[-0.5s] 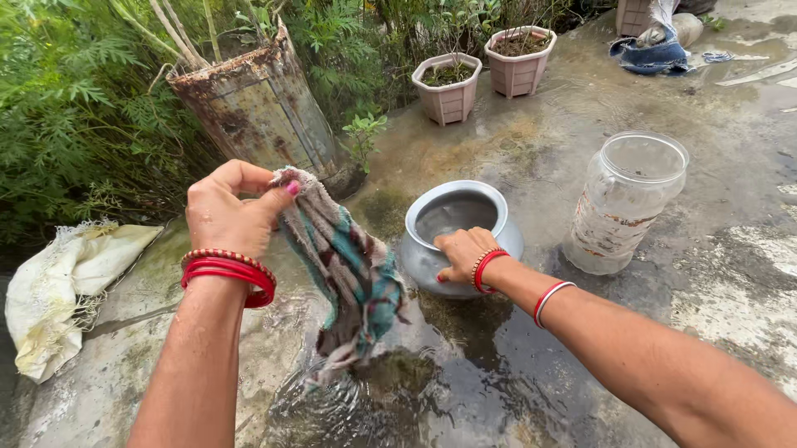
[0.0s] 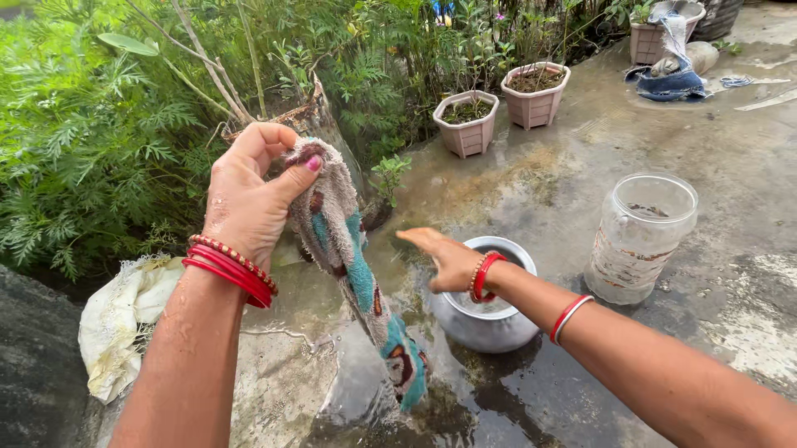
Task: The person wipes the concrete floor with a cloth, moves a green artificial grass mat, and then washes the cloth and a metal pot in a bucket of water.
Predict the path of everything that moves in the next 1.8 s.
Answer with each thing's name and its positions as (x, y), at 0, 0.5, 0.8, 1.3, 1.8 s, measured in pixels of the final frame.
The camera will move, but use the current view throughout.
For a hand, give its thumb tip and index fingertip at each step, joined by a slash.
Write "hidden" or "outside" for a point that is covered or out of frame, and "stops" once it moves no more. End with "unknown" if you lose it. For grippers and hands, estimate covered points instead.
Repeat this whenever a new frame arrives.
teal and grey monkey-print cloth: (355, 268) (316, 152) outside hidden hidden
left hand: (319, 167)/(300, 150) outside outside unknown
right hand: (433, 288)/(399, 239) (346, 123)/(331, 104) outside unknown

